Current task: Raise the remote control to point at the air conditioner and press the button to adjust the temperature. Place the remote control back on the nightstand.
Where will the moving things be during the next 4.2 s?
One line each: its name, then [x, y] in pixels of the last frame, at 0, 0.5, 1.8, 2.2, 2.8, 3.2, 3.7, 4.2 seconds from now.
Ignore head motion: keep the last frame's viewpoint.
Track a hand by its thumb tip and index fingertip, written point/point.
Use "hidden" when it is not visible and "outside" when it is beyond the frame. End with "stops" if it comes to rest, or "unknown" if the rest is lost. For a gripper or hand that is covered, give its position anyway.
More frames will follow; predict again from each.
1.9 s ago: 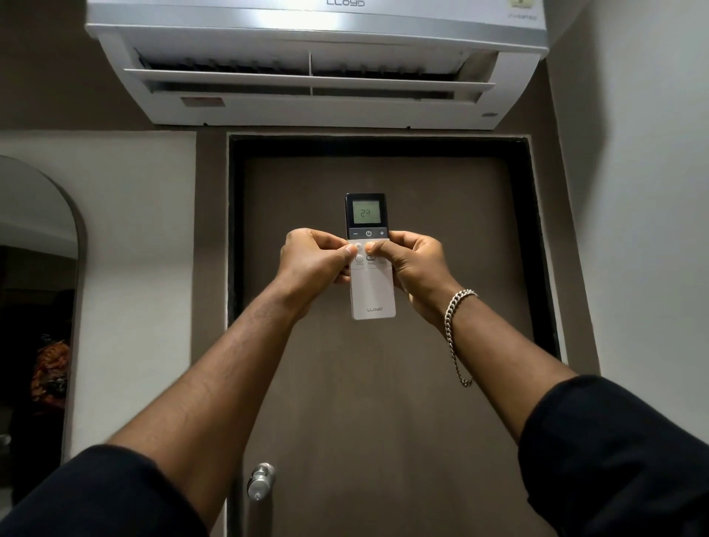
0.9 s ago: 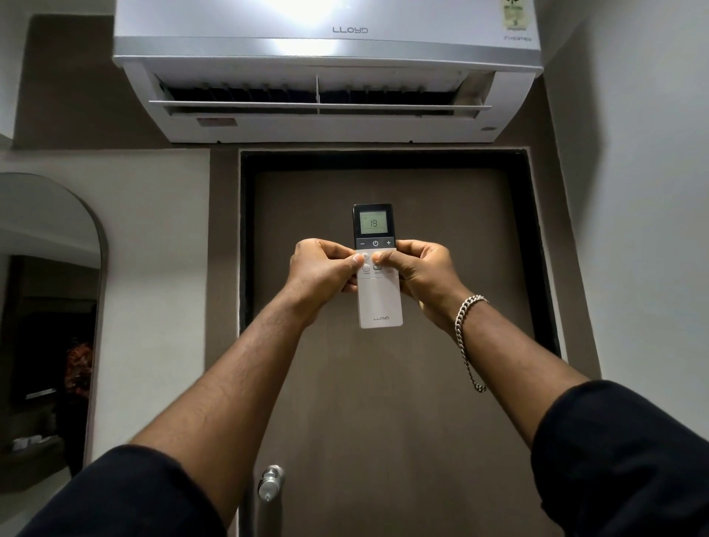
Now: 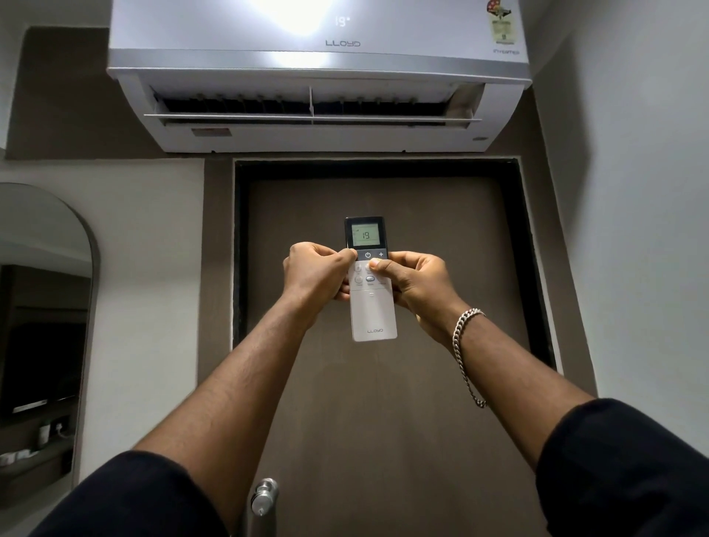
white and black air conditioner remote: [371, 279] [372, 282] [374, 280] [371, 283] [422, 345] outside outside hidden
left hand: [351, 251]/[346, 265] [355, 255]/[348, 272] [356, 254]/[351, 269] [356, 256]/[350, 272] [403, 328]/[406, 335] outside outside unknown
right hand: [373, 262]/[373, 258] [374, 268]/[374, 263] [376, 266]/[375, 263] [373, 269]/[373, 266] [425, 335]/[426, 331] outside unknown

